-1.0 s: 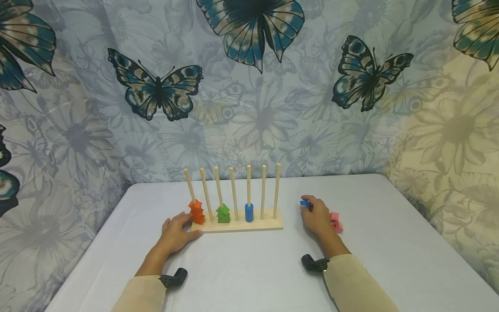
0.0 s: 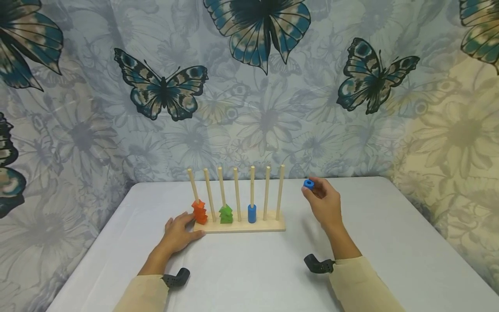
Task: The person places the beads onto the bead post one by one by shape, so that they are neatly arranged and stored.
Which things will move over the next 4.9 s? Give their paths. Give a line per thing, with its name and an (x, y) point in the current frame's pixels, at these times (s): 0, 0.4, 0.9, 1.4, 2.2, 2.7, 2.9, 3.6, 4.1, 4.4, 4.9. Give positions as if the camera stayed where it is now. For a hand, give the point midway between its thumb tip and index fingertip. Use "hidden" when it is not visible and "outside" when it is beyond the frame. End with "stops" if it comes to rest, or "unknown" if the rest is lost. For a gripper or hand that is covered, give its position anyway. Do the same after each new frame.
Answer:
blue round bead: (309, 184) (307, 173) (275, 162) (260, 155) (252, 163) (252, 169) (252, 171) (252, 186) (252, 196) (251, 200) (252, 201)
right hand: (313, 184) (311, 174) (279, 164) (263, 157) (256, 164) (258, 167) (257, 171) (257, 186) (258, 196) (259, 200) (268, 197)

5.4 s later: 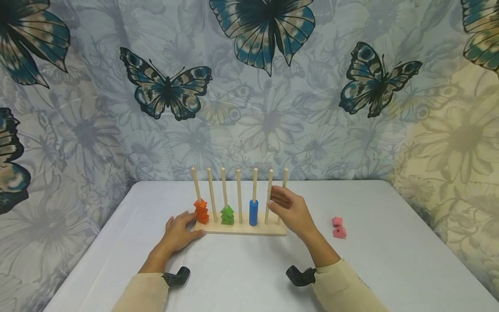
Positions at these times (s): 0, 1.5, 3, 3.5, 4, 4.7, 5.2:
pink trapezoid bead: (340, 232) (340, 232) (340, 232) (342, 229) (345, 214) (329, 173) (309, 159)
right hand: (277, 196) (318, 183) (351, 227) (349, 231) (351, 215) (331, 175) (315, 161)

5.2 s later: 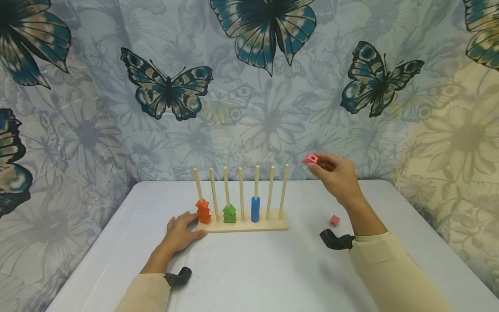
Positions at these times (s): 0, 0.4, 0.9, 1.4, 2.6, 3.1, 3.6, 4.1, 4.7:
pink trapezoid bead: (310, 159) (294, 157) (288, 162) (285, 171) (281, 205) (280, 214) stops
right hand: (316, 161) (301, 158) (294, 163) (292, 172) (288, 206) (289, 214) (297, 205) (323, 196) (343, 212)

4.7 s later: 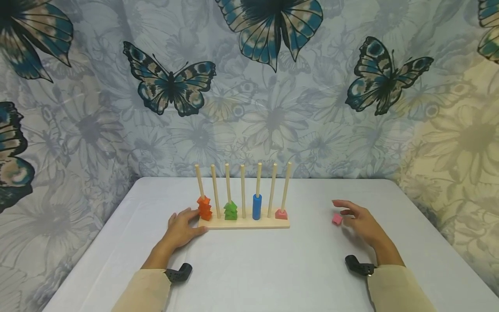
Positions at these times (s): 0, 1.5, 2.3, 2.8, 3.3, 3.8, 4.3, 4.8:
pink trapezoid bead: (338, 220) (335, 197) (321, 164) (301, 156) (291, 160) (287, 172) (284, 191) (282, 206)
right hand: (346, 212) (343, 197) (329, 166) (308, 157) (298, 160) (294, 172) (291, 191) (289, 205)

